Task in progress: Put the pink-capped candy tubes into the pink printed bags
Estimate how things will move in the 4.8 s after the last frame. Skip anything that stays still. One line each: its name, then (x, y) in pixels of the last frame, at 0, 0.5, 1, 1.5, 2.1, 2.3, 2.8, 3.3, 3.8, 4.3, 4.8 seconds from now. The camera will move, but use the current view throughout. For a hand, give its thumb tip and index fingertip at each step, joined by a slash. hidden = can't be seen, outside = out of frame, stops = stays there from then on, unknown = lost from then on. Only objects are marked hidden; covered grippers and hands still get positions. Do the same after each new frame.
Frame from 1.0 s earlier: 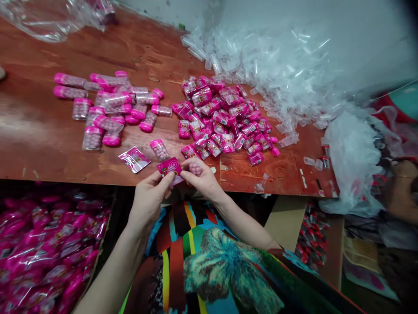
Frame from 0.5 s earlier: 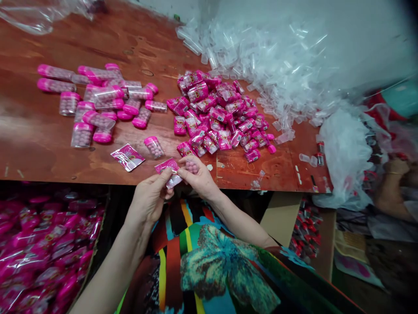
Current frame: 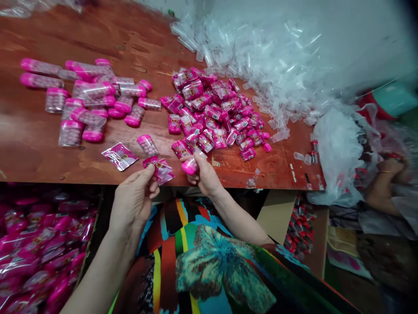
pink-capped candy tube: (190, 165) (187, 170) (176, 177) (174, 179) (172, 170) (172, 169) (217, 139) stops
pink printed bag: (157, 165) (155, 167) (155, 166) (160, 164) (168, 165) (171, 167) (217, 139) stops
pink printed bag: hidden hidden hidden hidden hidden hidden (160, 171) (158, 171) (159, 167) (157, 165) (156, 160)
left hand: (162, 164)/(153, 176) (158, 160)/(151, 175) (159, 163)/(155, 175) (175, 171)/(172, 180) (181, 172)/(179, 179) (186, 176)/(181, 190) (158, 175)/(158, 186) (155, 174)/(156, 188) (158, 172)/(155, 179) (164, 168)/(161, 175) (155, 163)/(151, 176)
right hand: (194, 149)/(181, 161) (181, 178)/(177, 165) (167, 193)/(164, 175) (174, 184)/(171, 178) (173, 178)/(175, 160) (179, 173)/(174, 163) (202, 165)/(213, 144) (169, 180)/(166, 180) (176, 173)/(170, 172) (171, 173)/(163, 160) (171, 163)/(168, 150)

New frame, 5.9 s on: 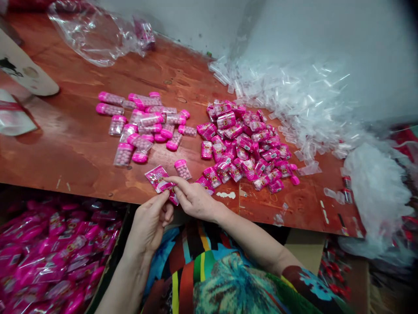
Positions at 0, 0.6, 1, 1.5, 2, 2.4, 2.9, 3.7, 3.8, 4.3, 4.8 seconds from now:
pink-capped candy tube: (183, 170) (189, 169) (205, 175) (215, 188) (217, 185) (218, 184) (209, 198) (204, 200) stops
pink printed bag: (166, 186) (159, 179) (177, 189) (194, 207) (199, 206) (197, 191) (202, 188) (192, 187) stops
left hand: (176, 189)/(171, 206) (165, 184)/(161, 195) (187, 194)/(184, 211) (195, 211)/(195, 225) (200, 209)/(198, 223) (196, 191)/(189, 202) (207, 194)/(202, 205) (209, 193)/(204, 208) (207, 193)/(203, 208) (207, 195)/(204, 209) (207, 197)/(199, 212)
right hand: (172, 192)/(162, 181) (183, 175)/(182, 159) (193, 193)/(187, 186) (205, 210)/(201, 203) unknown

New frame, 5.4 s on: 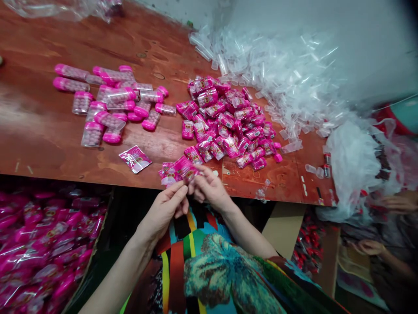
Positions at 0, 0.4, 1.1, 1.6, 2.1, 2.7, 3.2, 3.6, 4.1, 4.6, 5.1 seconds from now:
pink-capped candy tube: (185, 169) (212, 169) (256, 168) stops
pink printed bag: (185, 168) (212, 168) (256, 168) stops
pink-capped candy tube: (166, 109) (166, 109) (166, 109) (166, 109) (166, 109) (168, 116) (180, 166) (184, 169) (186, 168) (181, 164) (218, 148)
pink printed bag: (168, 173) (176, 171) (173, 164) (166, 163) (149, 148) (139, 145) (161, 159) (169, 156) (173, 155) (179, 163) (218, 148)
left hand: (189, 185)/(187, 195) (173, 175)/(173, 177) (182, 170)/(172, 182) (172, 164)/(163, 184) (154, 139)/(150, 158) (143, 142)/(131, 157) (165, 152)/(154, 164) (179, 155)/(175, 168) (187, 161)/(183, 175) (194, 168)/(190, 184) (171, 168)/(168, 172)
right hand: (201, 172)/(196, 163) (197, 174)/(192, 162) (179, 169)/(178, 157) (177, 166)/(176, 154) (157, 145)/(147, 141) (167, 120)/(168, 116) (181, 162)/(185, 158) (184, 169)/(189, 163) (186, 171)/(188, 165) (185, 174)/(181, 166) (197, 167)/(199, 154)

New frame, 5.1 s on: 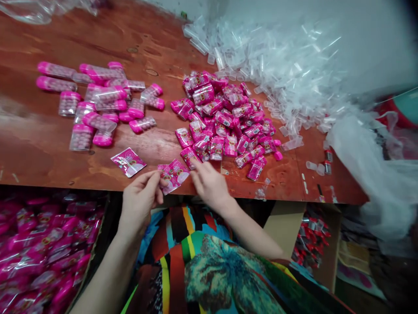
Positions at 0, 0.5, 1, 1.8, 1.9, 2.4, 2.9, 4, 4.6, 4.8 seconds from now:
pink-capped candy tube: (142, 125) (142, 125) (142, 125) (142, 125) (142, 125) (142, 125) (145, 127) (174, 173) stops
pink printed bag: (171, 174) (170, 166) (162, 168) (161, 162) (159, 157) (145, 154) (121, 158) (156, 159) (158, 161) (160, 163)
left hand: (166, 172)/(164, 175) (177, 170)/(174, 176) (170, 165)/(164, 177) (165, 165)/(158, 173) (165, 164)/(161, 174) (147, 151)/(142, 171) (120, 153)/(114, 171) (168, 165)/(167, 177) (172, 168)/(170, 184) (175, 171)/(173, 186)
right hand: (194, 169)/(196, 155) (174, 174)/(172, 165) (166, 165)/(166, 159) (162, 165)/(166, 158) (161, 164)/(164, 156) (149, 149)/(140, 145) (144, 132)/(145, 126) (166, 180)/(175, 166) (170, 180)/(172, 165) (172, 181)/(173, 166)

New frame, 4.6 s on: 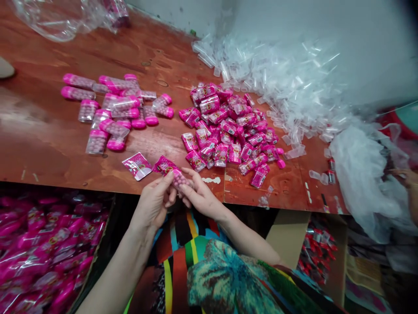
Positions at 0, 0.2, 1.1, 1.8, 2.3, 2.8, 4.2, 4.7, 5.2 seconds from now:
pink-capped candy tube: (181, 179) (181, 178) (181, 179) (216, 162) (216, 162) (216, 162) hidden hidden hidden
pink printed bag: (166, 166) (168, 167) (176, 175) (216, 162) (216, 162) (216, 162) hidden hidden hidden
pink-capped candy tube: (164, 111) (164, 111) (164, 111) (164, 111) (164, 111) (164, 111) (178, 151) (179, 163) (173, 167)
pink printed bag: hidden hidden hidden (172, 179) (168, 170) (160, 165) (150, 147) (163, 153) (155, 150)
left hand: (180, 172)/(176, 188) (182, 175)/(179, 189) (186, 178)/(182, 193) (172, 181)/(169, 181) (175, 177)/(168, 184) (170, 170)/(162, 183) (151, 147)/(147, 155) (165, 150)/(165, 158) (173, 154)/(165, 168)
right hand: (178, 184)/(179, 170) (179, 185)/(179, 170) (181, 186)/(178, 172) (179, 178)/(179, 171) (172, 174)/(173, 168) (165, 169)/(166, 159) (168, 155)/(177, 143) (172, 173)/(176, 161) (175, 173)/(174, 160)

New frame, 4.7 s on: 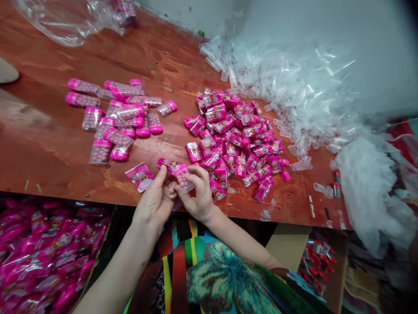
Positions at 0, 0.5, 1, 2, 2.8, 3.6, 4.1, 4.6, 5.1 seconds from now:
pink-capped candy tube: (184, 178) (178, 183) (178, 181) (237, 147) (237, 147) hidden hidden hidden hidden
pink printed bag: (168, 167) (161, 167) (165, 170) (237, 147) (237, 147) hidden hidden hidden hidden
pink printed bag: hidden hidden hidden (177, 196) (170, 177) (77, 104) (99, 130) (121, 154) (142, 178)
pink-capped candy tube: (84, 86) (84, 86) (84, 86) (84, 86) (84, 86) (84, 86) (99, 84) (116, 81) (116, 81)
left hand: (170, 163)/(170, 172) (179, 172)/(170, 183) (178, 176)/(174, 186) (167, 188)/(169, 190) (178, 188)/(168, 202) (102, 115)/(100, 134) unknown
right hand: (177, 188)/(182, 176) (179, 188)/(179, 173) (175, 191)/(178, 173) (224, 171)/(230, 153) (176, 185)/(174, 176) (140, 118)/(135, 111) (155, 114)/(153, 109) (137, 125)/(144, 122) (145, 137)/(152, 131)

